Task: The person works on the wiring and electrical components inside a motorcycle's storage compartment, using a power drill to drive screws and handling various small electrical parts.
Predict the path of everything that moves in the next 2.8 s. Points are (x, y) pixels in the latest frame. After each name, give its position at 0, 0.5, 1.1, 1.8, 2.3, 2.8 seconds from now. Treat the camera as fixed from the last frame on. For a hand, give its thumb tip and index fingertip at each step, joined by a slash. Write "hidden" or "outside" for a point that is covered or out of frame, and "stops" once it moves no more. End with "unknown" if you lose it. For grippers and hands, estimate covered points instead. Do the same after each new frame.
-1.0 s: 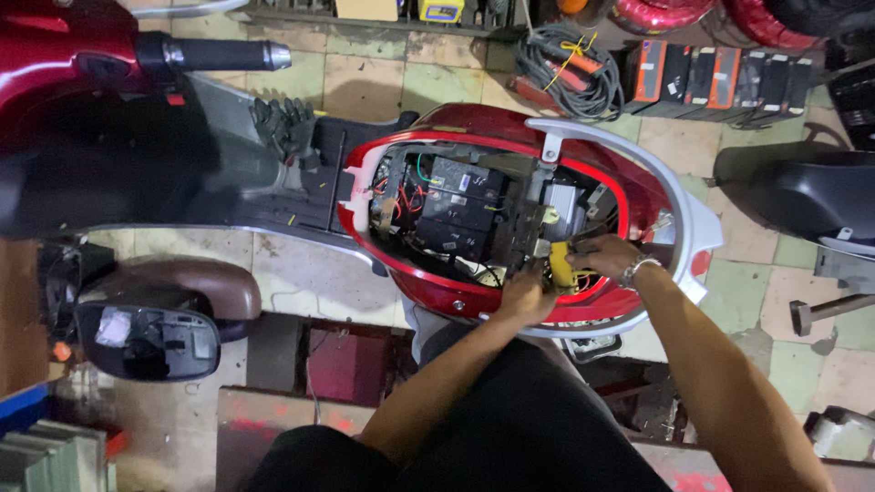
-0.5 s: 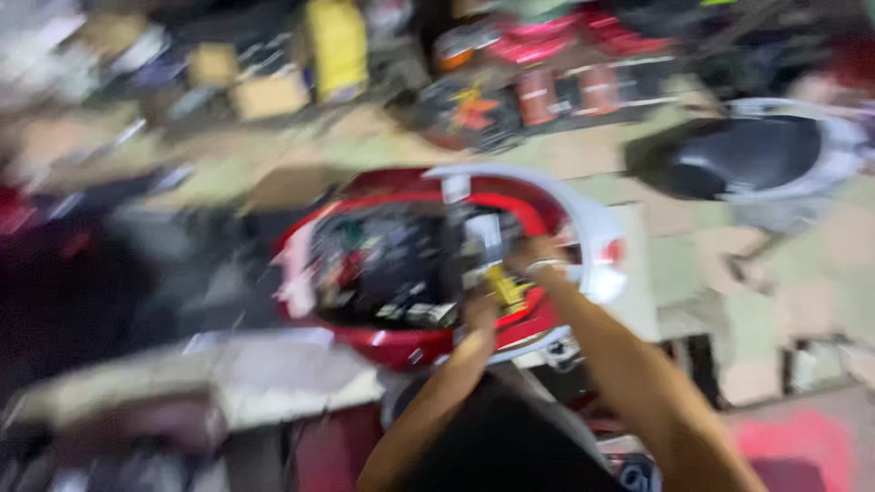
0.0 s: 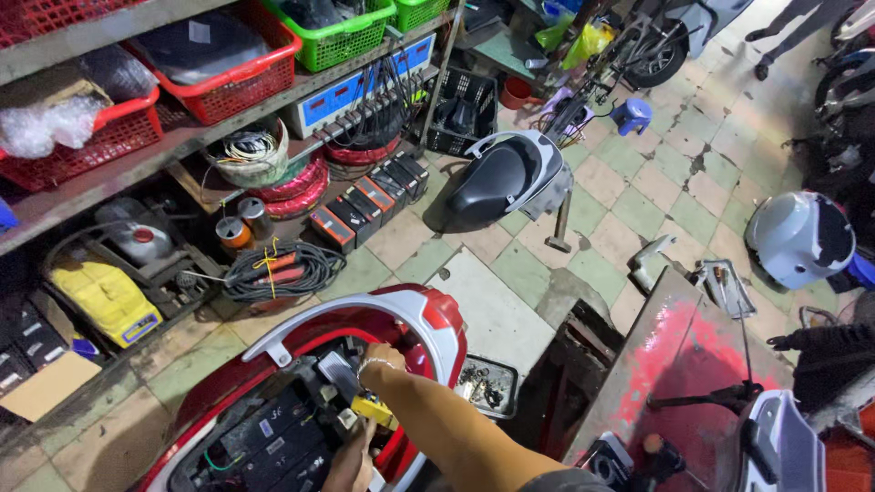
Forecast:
yellow wire terminal block: (373, 411) (380, 408) (399, 394) (410, 383) (373, 402) (397, 417)
left hand: (363, 408)/(366, 407) (391, 408)/(391, 390) (403, 400)/(405, 390) (407, 390)/(410, 379) (402, 393)/(402, 381) (392, 429)/(387, 426)
right hand: (374, 359)/(377, 357) (391, 363)/(395, 360) (411, 352)/(413, 352) (415, 347)/(421, 343) (380, 388)/(385, 381) (405, 386)/(407, 371)

